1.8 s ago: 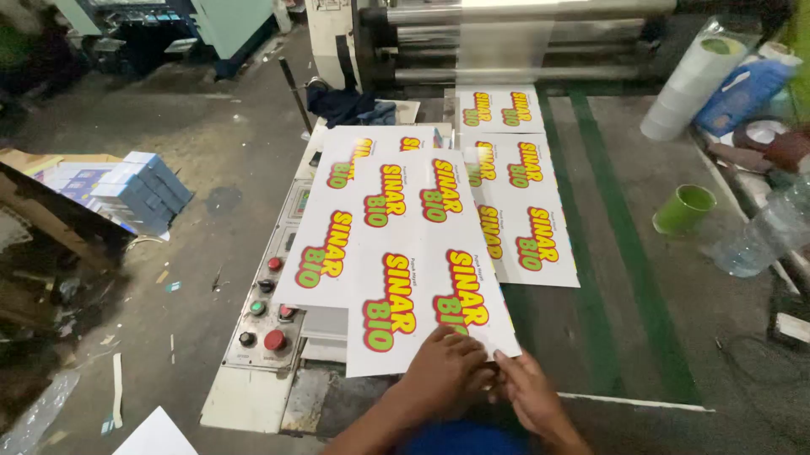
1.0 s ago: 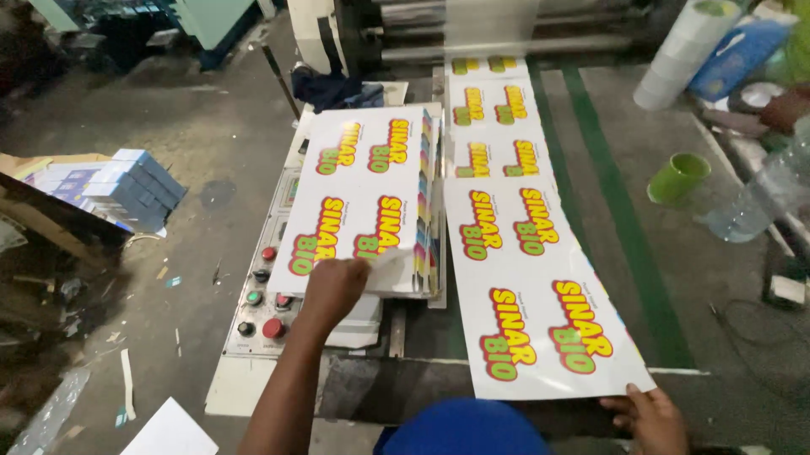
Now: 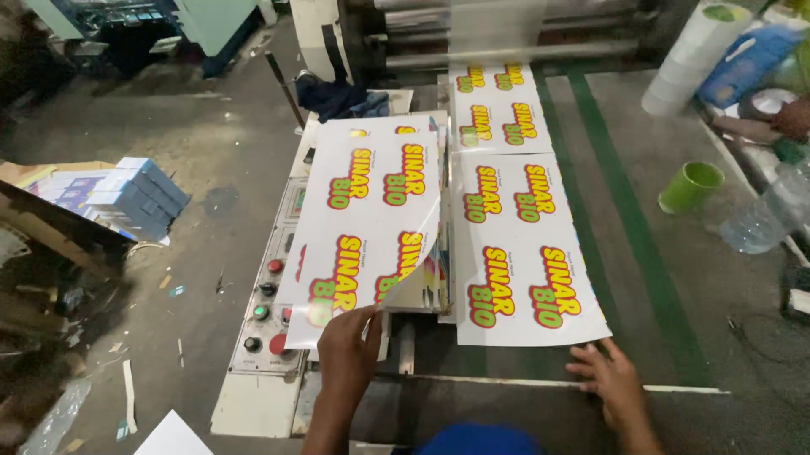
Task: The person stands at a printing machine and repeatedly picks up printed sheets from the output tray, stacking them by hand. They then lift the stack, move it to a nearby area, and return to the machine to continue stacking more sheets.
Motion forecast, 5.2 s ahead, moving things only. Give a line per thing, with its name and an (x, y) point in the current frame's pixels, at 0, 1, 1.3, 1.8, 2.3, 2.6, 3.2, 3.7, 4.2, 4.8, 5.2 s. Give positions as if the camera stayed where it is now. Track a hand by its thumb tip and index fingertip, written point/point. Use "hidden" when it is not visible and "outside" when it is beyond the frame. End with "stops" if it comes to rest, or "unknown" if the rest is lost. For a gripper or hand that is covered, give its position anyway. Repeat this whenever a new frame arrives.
Sinar Bio printed sheet: (519, 238) (504, 129) (504, 129) (504, 129) (504, 129) (504, 129) (504, 129) (504, 129) hidden hidden hidden
Sinar Bio printed sheet: (367, 221) (502, 255) (533, 281) (544, 289) (527, 259) (507, 141) stops
Sinar Bio printed sheet: hidden (356, 197) (356, 197) (364, 197) (356, 205) (355, 219) (411, 272) (515, 267) (543, 287) (523, 264) (509, 221)
Sinar Bio printed sheet: hidden hidden hidden hidden hidden hidden (345, 199) (345, 199) (399, 209) (383, 223) (372, 230)
left hand: (378, 318)/(374, 310) (420, 313)/(417, 298) (398, 306)/(392, 291) (381, 273)/(374, 277) (378, 292)/(369, 293) (372, 297)/(365, 301) (477, 379)/(475, 352) (379, 317)/(376, 311) (381, 295)/(378, 292) (393, 311)/(387, 310) (404, 328)/(399, 324)
right hand: (588, 343)/(588, 337) (584, 376)/(574, 370) (621, 403)/(619, 392) (617, 419)/(610, 413) (582, 363)/(575, 361) (598, 373)/(610, 362) (526, 364)/(520, 356) (613, 386)/(607, 378) (631, 426)/(624, 416) (592, 381)/(592, 367) (589, 370)/(594, 354)

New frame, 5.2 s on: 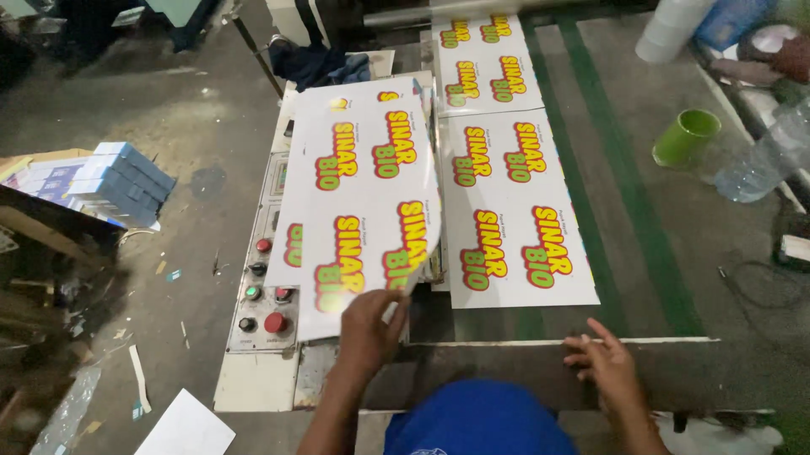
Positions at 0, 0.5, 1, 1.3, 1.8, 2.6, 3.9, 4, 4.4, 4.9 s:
Sinar Bio printed sheet: (367, 202) (421, 243) (510, 243) (534, 253) (540, 253) (501, 113) stops
Sinar Bio printed sheet: hidden (339, 183) (339, 183) (367, 169) (379, 159) (376, 184) (538, 258) (542, 257) (536, 259) (509, 227)
left hand: (405, 303)/(399, 299) (504, 366)/(500, 347) (395, 294)/(383, 271) (370, 283)/(371, 284) (358, 249)/(351, 249) (387, 283)/(383, 280) (374, 277)/(370, 282) (372, 266)/(366, 271) (367, 269)/(362, 270) (369, 264)/(363, 263)
right hand: (589, 337)/(594, 323) (522, 343)/(515, 344) (599, 354)/(595, 350) (615, 362)/(614, 354) (615, 379)/(607, 375) (586, 333)/(595, 322) (603, 368)/(606, 354) (605, 369)/(608, 358) (598, 375)/(600, 361) (566, 325)/(568, 316)

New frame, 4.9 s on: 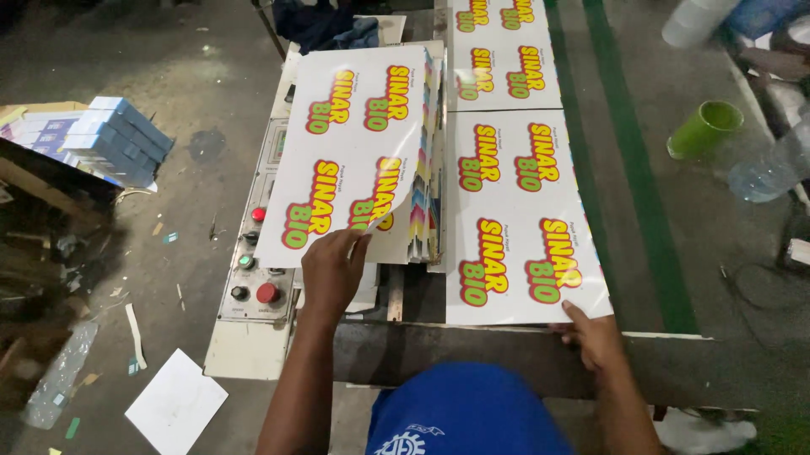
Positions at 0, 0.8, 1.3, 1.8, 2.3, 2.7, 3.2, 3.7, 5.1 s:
Sinar Bio printed sheet: (516, 206) (484, 61) (484, 61) (484, 61) (484, 61) (484, 61) (484, 61) hidden hidden
Sinar Bio printed sheet: (348, 149) (343, 202) (481, 214) (528, 241) (523, 228) (514, 202) (518, 65) stops
Sinar Bio printed sheet: hidden (207, 164) (207, 164) (322, 135) (329, 146) (309, 176) (378, 227) (494, 222) (527, 213)
Sinar Bio printed sheet: hidden hidden hidden hidden hidden hidden (299, 155) (299, 155) (347, 147)
left hand: (367, 237)/(360, 237) (488, 331)/(479, 310) (393, 261)/(379, 230) (375, 232)/(364, 237) (365, 249)/(360, 246) (361, 256)/(358, 251) (495, 330)/(488, 312) (392, 272)/(384, 244) (350, 241)/(344, 236)
right hand: (565, 306)/(568, 297) (505, 299)/(485, 310) (590, 320)/(592, 307) (610, 356)/(611, 342) (590, 346)/(585, 343) (580, 301)/(577, 298) (489, 337)/(483, 319) (572, 326)/(568, 318) (574, 327)/(572, 323)

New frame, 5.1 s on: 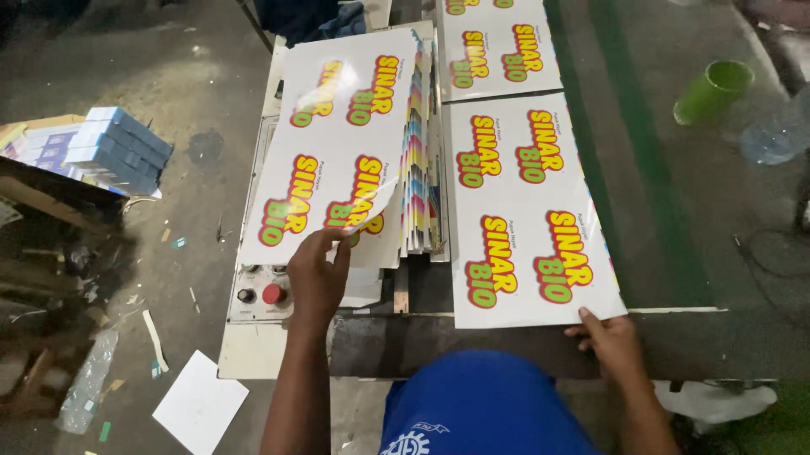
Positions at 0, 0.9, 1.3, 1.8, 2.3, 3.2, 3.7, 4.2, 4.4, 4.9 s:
Sinar Bio printed sheet: (521, 200) (478, 117) (478, 117) (478, 117) (478, 117) (478, 117) (478, 117) hidden hidden hidden
Sinar Bio printed sheet: (335, 145) (384, 208) (410, 210) (476, 204) (518, 214) (488, 46) stops
Sinar Bio printed sheet: hidden (291, 157) (291, 157) (291, 157) (332, 147) (323, 155) (391, 219) (489, 201) (527, 212) (523, 223)
Sinar Bio printed sheet: hidden hidden hidden hidden hidden hidden (285, 195) (328, 161) (330, 158) (337, 165)
left hand: (347, 239)/(341, 235) (506, 329)/(499, 301) (418, 280)/(415, 262) (383, 278)/(381, 259) (356, 242)/(346, 247) (360, 260)/(359, 255) (495, 332)/(494, 308) (379, 300)/(364, 259) (351, 278)/(351, 264) (366, 264)/(350, 266)
right hand: (581, 311)/(579, 307) (518, 300)/(502, 286) (566, 297)/(558, 283) (536, 307)/(531, 306) (596, 331)/(593, 321) (554, 306)/(549, 295) (518, 307)/(507, 290) (601, 315)/(599, 296) (631, 328)/(629, 311) (622, 346)/(622, 326)

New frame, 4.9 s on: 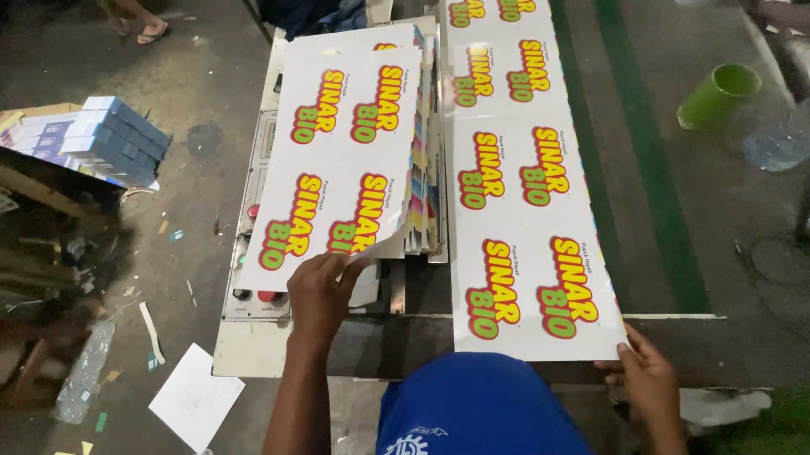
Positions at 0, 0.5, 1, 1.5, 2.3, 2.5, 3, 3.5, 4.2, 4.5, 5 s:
Sinar Bio printed sheet: (525, 225) (517, 186) (488, 48) (488, 48) (488, 48) (488, 48) (488, 48) (488, 48) (488, 48) hidden hidden
Sinar Bio printed sheet: (335, 162) (332, 164) (371, 192) (411, 204) (543, 217) (535, 220) (508, 202) (435, 35) stops
Sinar Bio printed sheet: hidden (379, 233) (379, 233) (379, 233) (356, 171) (360, 173) (360, 176) (358, 175) (433, 209) (492, 205) (522, 224)
Sinar Bio printed sheet: hidden hidden hidden hidden hidden hidden hidden (221, 193) (221, 193) (221, 193) (286, 151)
left hand: (364, 262)/(348, 264) (322, 242)/(322, 255) (468, 287)/(464, 279) (487, 310)/(481, 281) (368, 275)/(370, 256) (382, 259)/(381, 253) (384, 261)/(380, 258) (390, 273)/(388, 263) (456, 300)/(452, 281) (401, 276)/(381, 243) (373, 248)/(371, 251)
right hand: (621, 347)/(621, 327) (607, 284)/(612, 270) (521, 314)/(519, 291) (523, 312)/(517, 313) (605, 346)/(602, 340) (599, 348)/(594, 343) (570, 319)/(563, 318) (548, 286)/(546, 273) (543, 301)/(539, 296) (580, 309)/(576, 302) (602, 332)/(600, 324)

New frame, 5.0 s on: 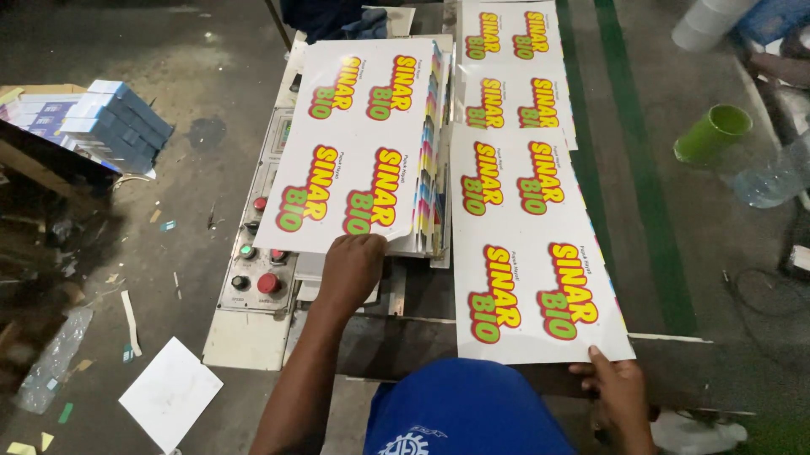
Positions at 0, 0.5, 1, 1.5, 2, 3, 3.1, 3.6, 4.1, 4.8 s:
Sinar Bio printed sheet: (525, 238) (531, 232) (525, 203) (521, 146) (512, 95) outside stops
Sinar Bio printed sheet: (352, 139) (355, 135) (355, 139) (361, 133) (351, 107) (377, 90) (395, 124) (523, 165) (518, 145) (505, 88)
Sinar Bio printed sheet: hidden hidden hidden hidden hidden (293, 158) (293, 158) (293, 158) (359, 134) (349, 121)
left hand: (380, 250)/(377, 252) (370, 228)/(364, 228) (388, 245)/(385, 239) (384, 257)/(382, 251) (379, 255)/(377, 248) (464, 243)/(463, 234) (484, 258)/(485, 244) (428, 262)/(418, 234) (392, 264)/(393, 256) (370, 211)/(366, 210)
right hand: (594, 350)/(592, 342) (603, 351)/(601, 342) (579, 312)/(575, 309) (567, 229)/(563, 227) (559, 179)/(554, 180) (488, 257)/(471, 242) (508, 264)/(483, 263) (595, 272)/(588, 266) (582, 228)/(576, 224) (527, 181)/(546, 158)

